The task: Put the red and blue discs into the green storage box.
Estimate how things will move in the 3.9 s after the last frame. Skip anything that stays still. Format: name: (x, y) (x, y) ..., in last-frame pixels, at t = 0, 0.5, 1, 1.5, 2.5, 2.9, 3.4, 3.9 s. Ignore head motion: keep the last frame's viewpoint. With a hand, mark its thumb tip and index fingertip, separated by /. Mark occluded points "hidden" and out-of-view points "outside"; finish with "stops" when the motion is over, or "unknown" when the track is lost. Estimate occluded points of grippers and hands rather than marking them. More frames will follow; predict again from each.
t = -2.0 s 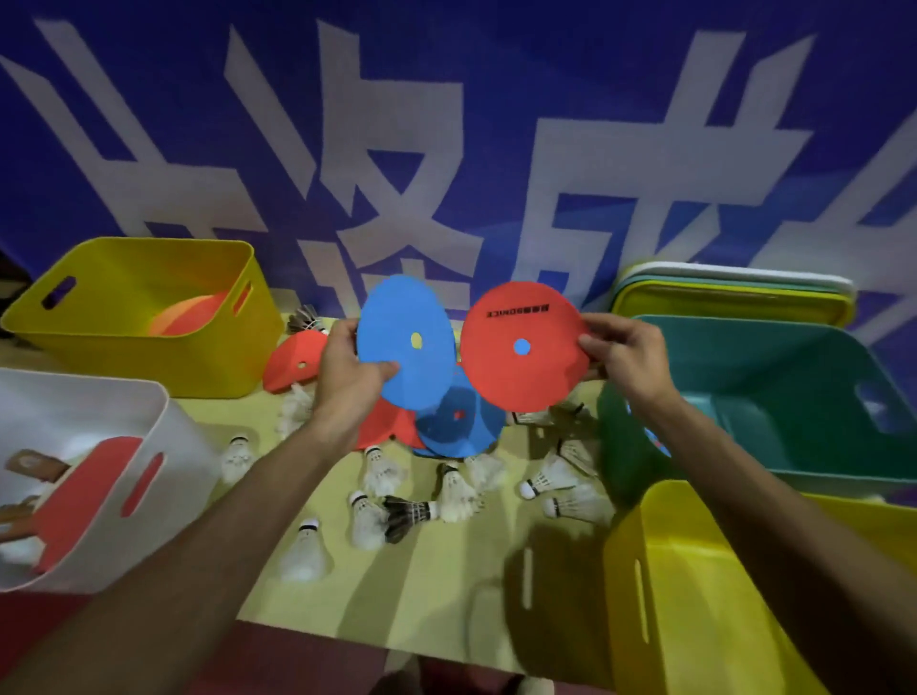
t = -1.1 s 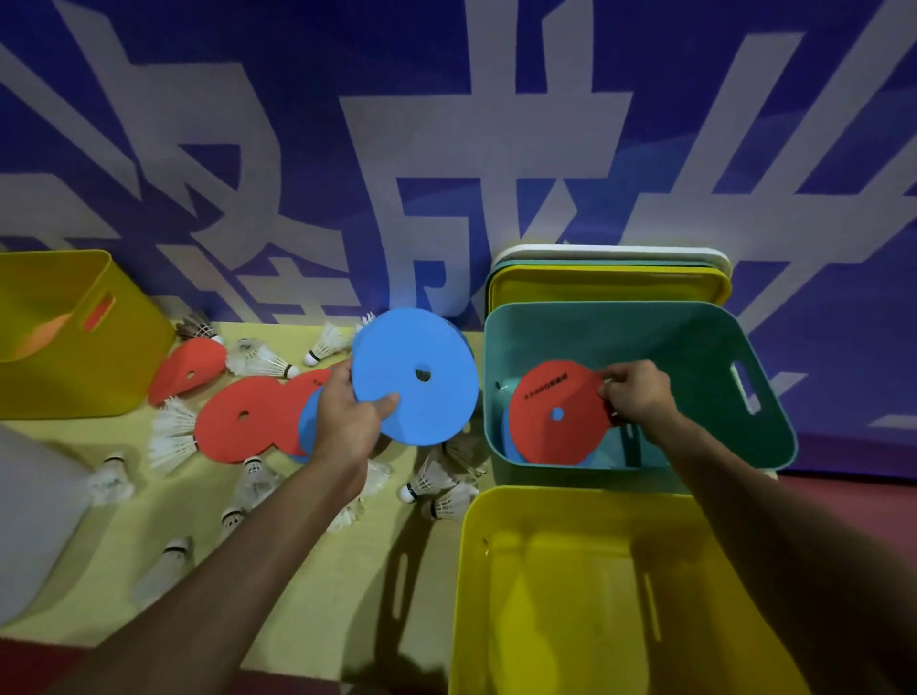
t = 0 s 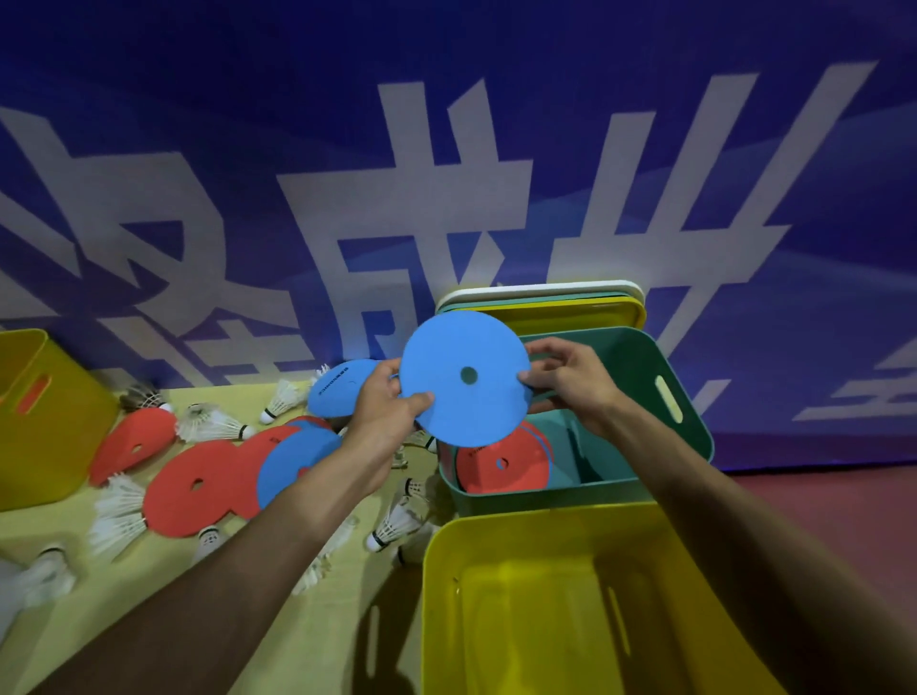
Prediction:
blue disc: (466, 378) (519, 434) (501, 460) stops
blue disc: (295, 466) (295, 466) (295, 466) (295, 466) (295, 466) (274, 470) (265, 471) (238, 429)
red disc: (254, 466) (254, 466) (254, 466) (254, 466) (254, 466) (254, 466) (253, 466) (218, 470)
left hand: (432, 391)/(419, 364) (378, 414)/(375, 392) (357, 430)/(357, 410) (326, 446)/(329, 426) (209, 505)/(219, 484) (224, 488)/(223, 485) (229, 481)/(219, 483) (178, 463)/(178, 448)
right hand: (520, 378)/(516, 359) (561, 426)/(554, 408) (541, 445)/(544, 424) (453, 376)/(445, 363) (317, 491)/(337, 470) (318, 475)/(335, 452) (319, 472)/(314, 459) (297, 407)/(287, 391)

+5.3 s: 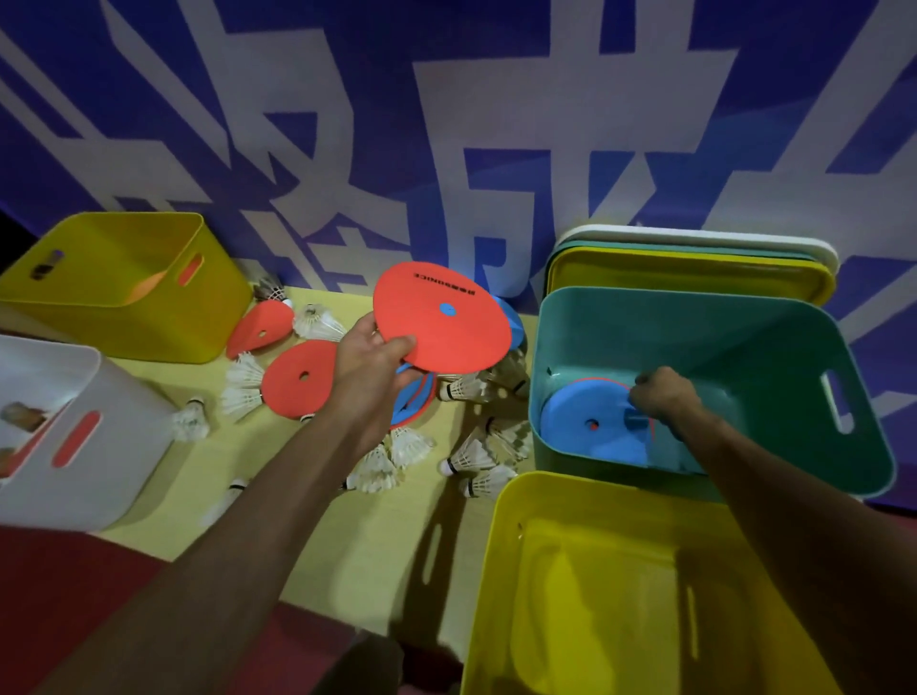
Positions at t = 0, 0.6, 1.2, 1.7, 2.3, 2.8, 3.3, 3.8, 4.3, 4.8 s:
blue disc: (593, 424) (556, 421) (556, 421) (556, 421) (556, 421) (556, 421) (556, 421) hidden hidden hidden
red disc: (444, 314) (424, 311) (324, 328) (362, 346) (385, 352) (403, 310) (633, 358) (587, 411) (585, 429) (585, 429)
blue disc: (410, 394) (410, 394) (410, 394) (410, 394) (389, 387) (383, 352) (453, 310) (477, 320) (546, 314) (609, 386)
left hand: (413, 339)/(408, 308) (376, 334)/(374, 303) (238, 363)/(246, 348) (293, 391)/(301, 383) (343, 393)/(346, 390) (337, 355)/(341, 342) (409, 326)/(412, 296) (440, 337)/(441, 304) (507, 337)/(510, 308) (470, 337)/(482, 324)
right hand: (643, 402)/(640, 411) (469, 305)/(465, 303) (356, 331)/(359, 316) (379, 354)/(397, 341) (409, 358)/(431, 346) (460, 308)/(461, 287) (699, 354)/(701, 337) (636, 404)/(625, 406) (595, 337)/(599, 322) (654, 391)/(661, 369)

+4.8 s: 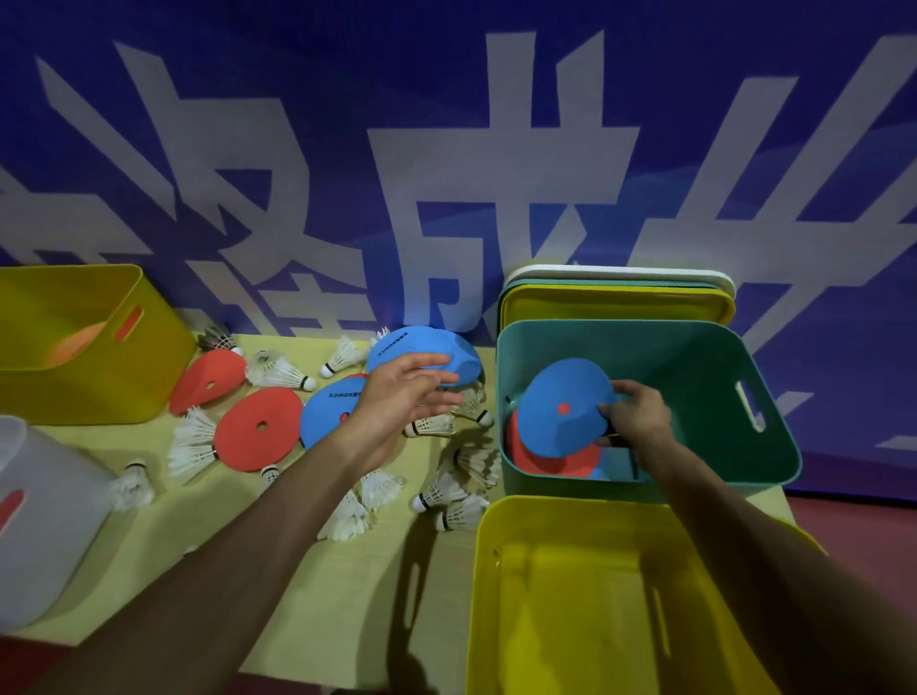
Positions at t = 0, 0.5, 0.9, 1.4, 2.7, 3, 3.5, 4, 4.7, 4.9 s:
blue disc: (565, 408) (561, 435) (561, 435) (561, 435) (561, 435) (561, 435) (561, 435) (561, 435) hidden hidden
blue disc: (337, 414) (337, 414) (337, 414) (320, 415) (328, 420) (291, 406) (385, 325) (581, 384) (564, 442) (564, 442)
red disc: (259, 427) (259, 427) (259, 427) (259, 427) (249, 433) (228, 407) (298, 338) (440, 371) (476, 342) (510, 340)
left hand: (439, 375)/(450, 362) (385, 388)/(398, 376) (297, 391)/(310, 382) (234, 427)/(249, 417) (233, 407)/(241, 397) (208, 387)/(212, 376) (267, 346)/(264, 322) (413, 375)/(405, 350) (442, 352)/(436, 326) (472, 352)/(466, 325)
right hand: (604, 410)/(608, 389) (601, 401)/(597, 390) (420, 343)/(417, 336) (356, 418)/(379, 415) (354, 432)/(384, 415) (338, 391)/(333, 375) (457, 324)/(453, 299) (639, 387)/(635, 366) (572, 387)/(568, 395) (556, 351)/(546, 359)

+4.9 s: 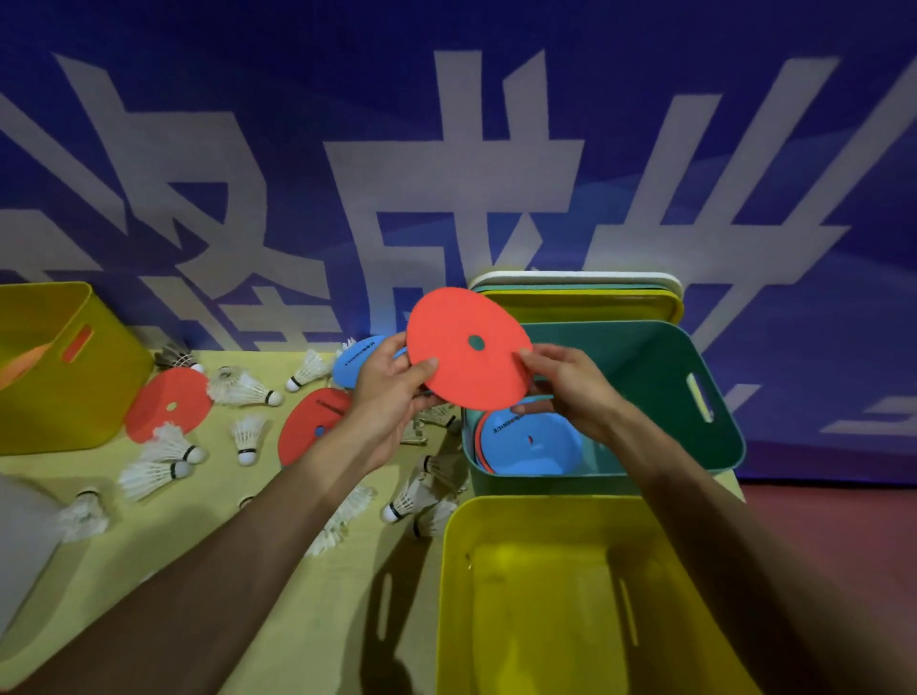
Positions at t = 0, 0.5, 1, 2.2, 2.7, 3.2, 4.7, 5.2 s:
red disc: (471, 345) (552, 393) (535, 443) stops
red disc: (312, 426) (312, 426) (312, 426) (315, 429) (311, 432) (247, 400) (333, 352) (380, 373)
blue disc: (336, 471) (336, 471) (336, 471) (336, 471) (336, 471) (323, 440) (465, 348) (516, 421)
left hand: (434, 358)/(427, 332) (416, 365)/(429, 349) (365, 382)/(379, 369) (286, 441)/(290, 414) (291, 419)/(295, 407) (232, 406)/(222, 389) (308, 371)/(294, 348) (354, 392)/(339, 366)
right hand: (516, 354)/(508, 363) (592, 398)/(590, 380) (559, 401)/(556, 396) (354, 446)/(352, 440) (362, 457)/(370, 444) (333, 456)/(373, 432) (535, 344)/(533, 321) (558, 411)/(559, 393)

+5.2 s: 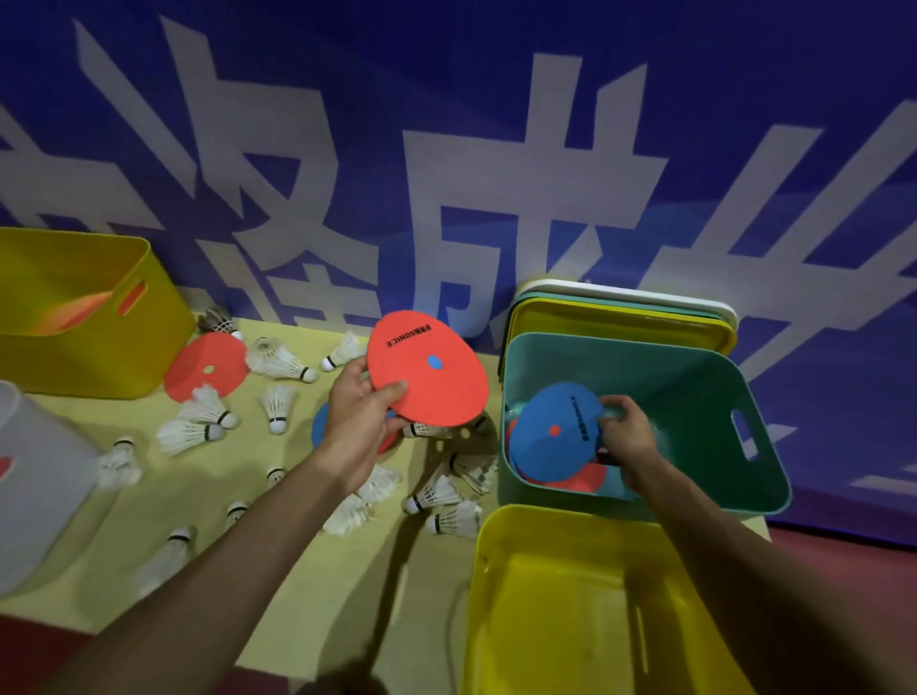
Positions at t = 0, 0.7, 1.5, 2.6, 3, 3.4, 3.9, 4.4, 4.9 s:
red disc: (430, 367) (515, 359) (560, 442) (571, 450) stops
blue disc: (555, 431) (569, 467) (569, 467) hidden hidden hidden hidden hidden hidden
blue disc: (328, 426) (328, 426) (328, 426) (333, 410) (332, 408) (318, 399) (282, 372) (229, 382) (207, 382)
red disc: hidden hidden (374, 452) (374, 452) (374, 452) (374, 452) (374, 452) (371, 433) (351, 416)
left hand: (403, 382)/(390, 355) (479, 376)/(475, 348) (422, 391)/(436, 383) (316, 415)/(324, 409) (326, 416)/(319, 414) (322, 400)/(320, 402) (286, 372)/(279, 364) (228, 391)/(219, 377) (213, 392)/(215, 372)
right hand: (595, 427)/(597, 409) (567, 376)/(566, 353) (596, 446)/(588, 437) (383, 423)/(394, 416) (380, 440)/(401, 427) (379, 429)/(373, 424) (384, 400)/(383, 396) (382, 428)/(404, 430) (376, 413)/(375, 405)

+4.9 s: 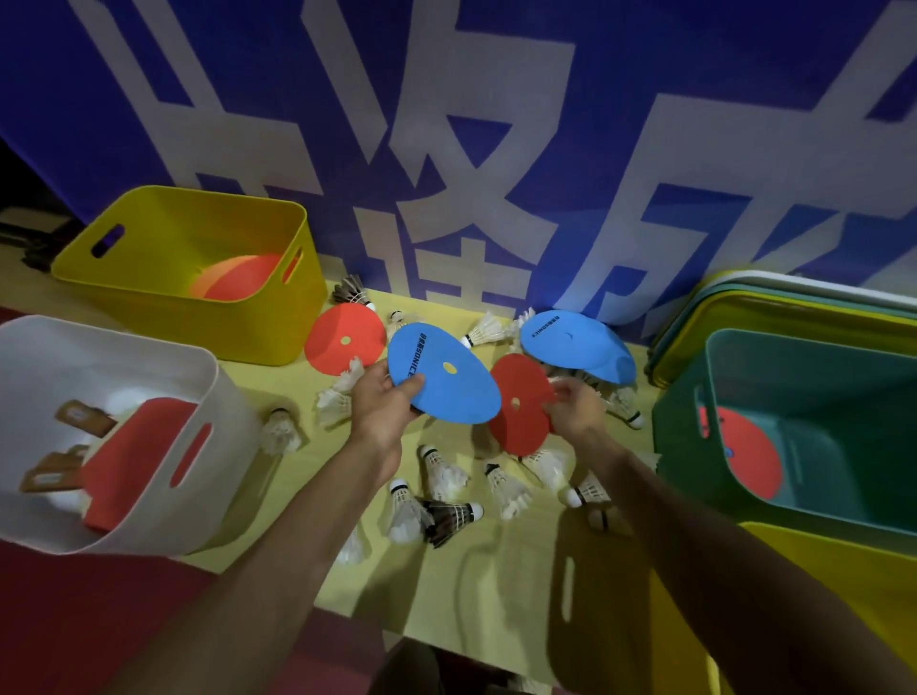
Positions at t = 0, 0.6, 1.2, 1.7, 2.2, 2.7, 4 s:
blue disc: (446, 371) (583, 339) (715, 366) (750, 363) (798, 375) (735, 450) (728, 452)
red disc: (519, 404) (715, 341) (774, 446) (765, 462) (765, 462) (765, 462) hidden
left hand: (420, 376)/(415, 355) (572, 362)/(553, 334) (703, 388)/(687, 346) (736, 384)/(731, 344) (776, 390)/(761, 352) (668, 386)/(675, 369) (554, 338)/(552, 343)
right hand: (550, 404)/(546, 394) (783, 346)/(777, 323) (837, 439)/(812, 419) (795, 430)/(782, 431) (857, 398)/(853, 381) (791, 447)/(779, 436) (614, 374)/(613, 380)

